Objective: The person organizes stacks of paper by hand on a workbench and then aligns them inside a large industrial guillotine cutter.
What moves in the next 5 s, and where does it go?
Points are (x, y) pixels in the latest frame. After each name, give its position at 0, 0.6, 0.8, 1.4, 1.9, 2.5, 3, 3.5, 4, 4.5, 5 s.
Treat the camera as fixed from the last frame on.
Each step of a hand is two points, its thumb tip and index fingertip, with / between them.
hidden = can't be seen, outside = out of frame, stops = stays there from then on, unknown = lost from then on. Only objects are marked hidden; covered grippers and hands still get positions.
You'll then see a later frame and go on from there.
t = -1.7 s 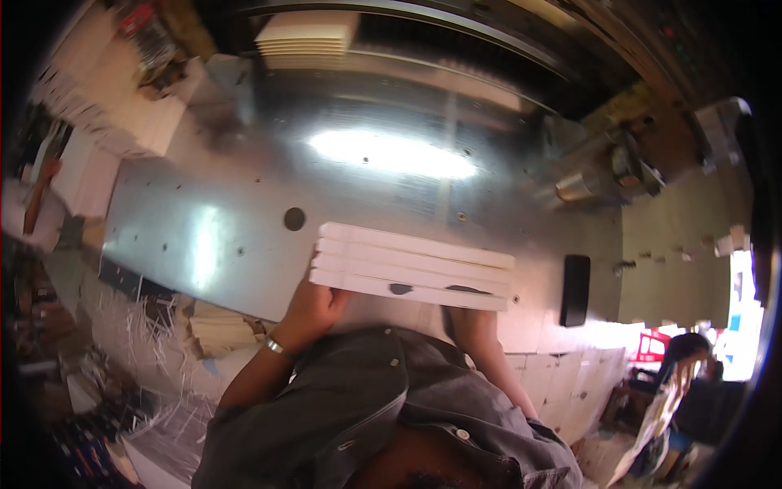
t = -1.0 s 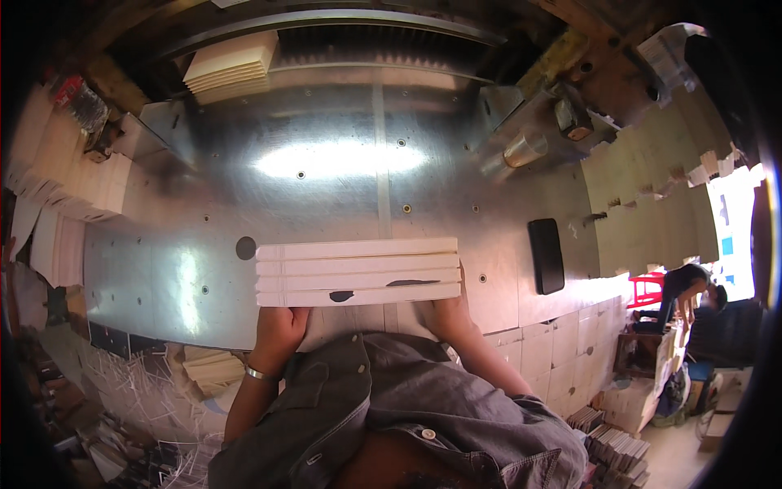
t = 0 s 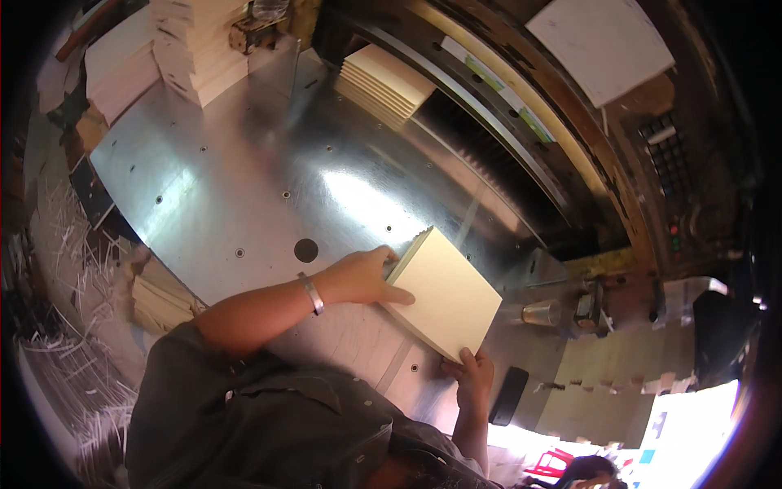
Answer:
stack of cream paper book blocks: (442, 293) (464, 157) (464, 144) (465, 136) (462, 134) (460, 133) (461, 137) stops
left hand: (410, 301)/(390, 264) (439, 151)/(403, 139) (469, 161)/(430, 144) (487, 150)/(439, 128) (484, 147)/(440, 130) (464, 139)/(438, 133) (452, 137)/(458, 145) (408, 190)/(411, 167) (372, 210)/(355, 222) (381, 214)/(358, 221) (379, 237)/(352, 234)
right hand: (462, 348)/(460, 342) (501, 191)/(494, 199) (502, 176)/(495, 184) (505, 163)/(496, 169) (502, 161)/(496, 170) (483, 161)/(470, 147) (460, 147)/(463, 148) (427, 133)/(444, 145) (393, 262)/(421, 222) (619, 454)/(642, 447) (612, 452)/(634, 450)

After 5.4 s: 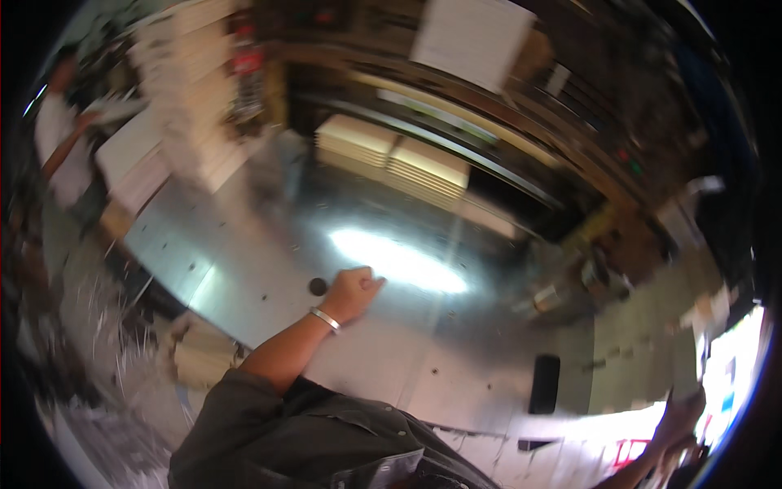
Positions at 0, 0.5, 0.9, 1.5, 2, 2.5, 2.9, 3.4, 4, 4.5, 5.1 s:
stack of cream paper book blocks with black spine marks: (687, 361) (488, 333) (417, 323) (421, 319) (426, 298) (428, 289) (424, 294) (422, 294) (416, 297) (417, 322) (405, 330)
left hand: (381, 282)/(358, 291) (373, 319)/(349, 319) (384, 360)/(372, 302) (378, 343)/(370, 300) (388, 324)/(377, 296) (391, 314)/(367, 264) (384, 319)/(370, 273) (377, 319)/(358, 272) (378, 323)/(361, 272) (377, 347)/(370, 299) (374, 350)/(372, 320)
right hand: (683, 392)/(702, 384) (509, 358)/(531, 292) (383, 346)/(351, 294) (422, 351)/(425, 328) (560, 257)/(573, 226) (440, 283)/(436, 256) (455, 328)/(463, 286) (442, 331)/(458, 310) (427, 335)/(442, 309) (421, 354)/(436, 331) (415, 358)/(427, 337)

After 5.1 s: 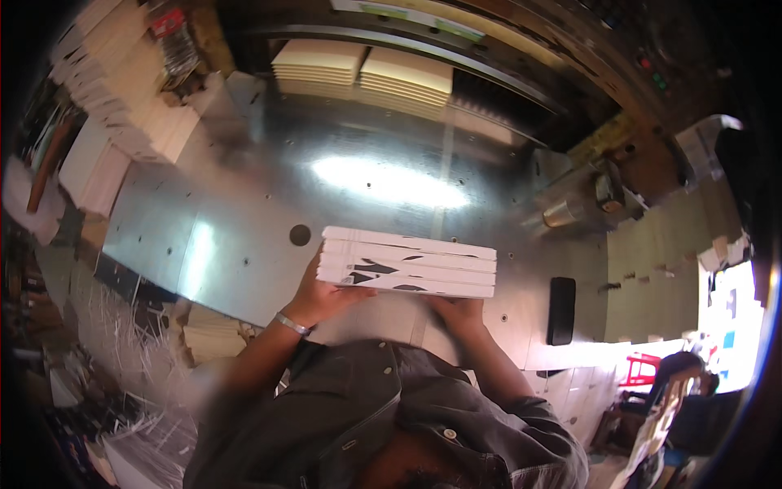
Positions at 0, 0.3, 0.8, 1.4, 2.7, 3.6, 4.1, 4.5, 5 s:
stack of cream paper book blocks with black spine marks: (407, 263) (398, 269) (393, 271) (397, 257) (472, 211) (485, 109) (483, 105) (491, 106) (491, 106)
left hand: (375, 295)/(368, 260) (366, 297)/(363, 275) (351, 293)/(348, 275) (355, 292)/(350, 266) (425, 210)/(410, 215) (408, 220)/(388, 176) (411, 223)/(393, 176) (402, 215)/(388, 171) (402, 219)/(390, 173)
right hand: (422, 294)/(432, 269) (416, 299)/(424, 276) (424, 305)/(437, 276) (434, 301)/(452, 269) (468, 256)/(474, 227) (493, 131)/(496, 103) (495, 125)/(500, 98) (413, 113)/(441, 101) (413, 119)/(439, 101)

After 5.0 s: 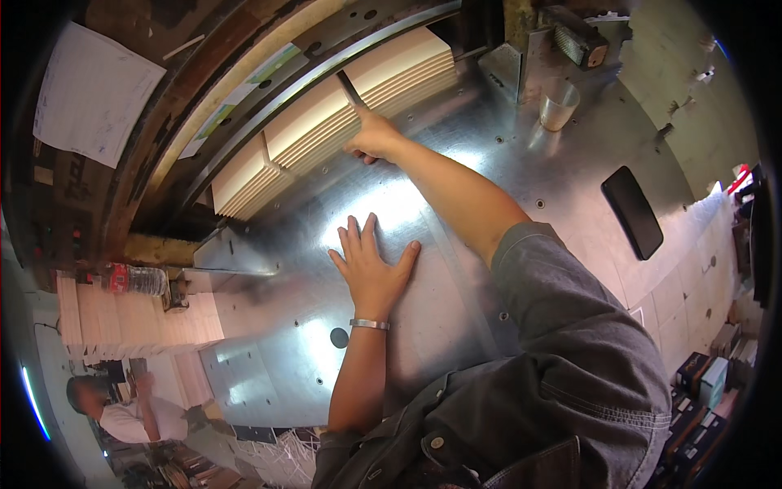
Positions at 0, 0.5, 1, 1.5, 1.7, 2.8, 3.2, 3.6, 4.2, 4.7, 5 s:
left hand: (414, 248)/(371, 218) (403, 234)/(350, 210) (295, 136)/(316, 132) (291, 157)/(306, 145) (288, 162)/(306, 146) unknown
right hand: (350, 150)/(358, 108) (370, 125)/(404, 96) (387, 90)/(426, 73) (404, 89)/(434, 71) (412, 78)/(430, 67) (427, 70)/(427, 70) stops

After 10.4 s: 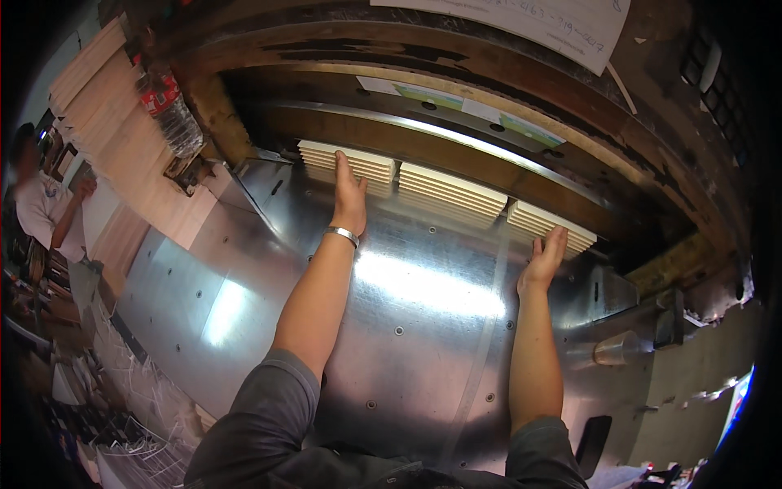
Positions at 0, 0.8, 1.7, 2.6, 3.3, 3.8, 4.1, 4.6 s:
left hand: (336, 153)/(340, 154) (330, 155)/(337, 154) (356, 160)/(357, 162) (452, 189)/(440, 185) (315, 157)/(327, 157) (311, 154)/(328, 156) unknown
right hand: (560, 231)/(563, 227) (560, 231)/(562, 228) (545, 227)/(554, 226) stops

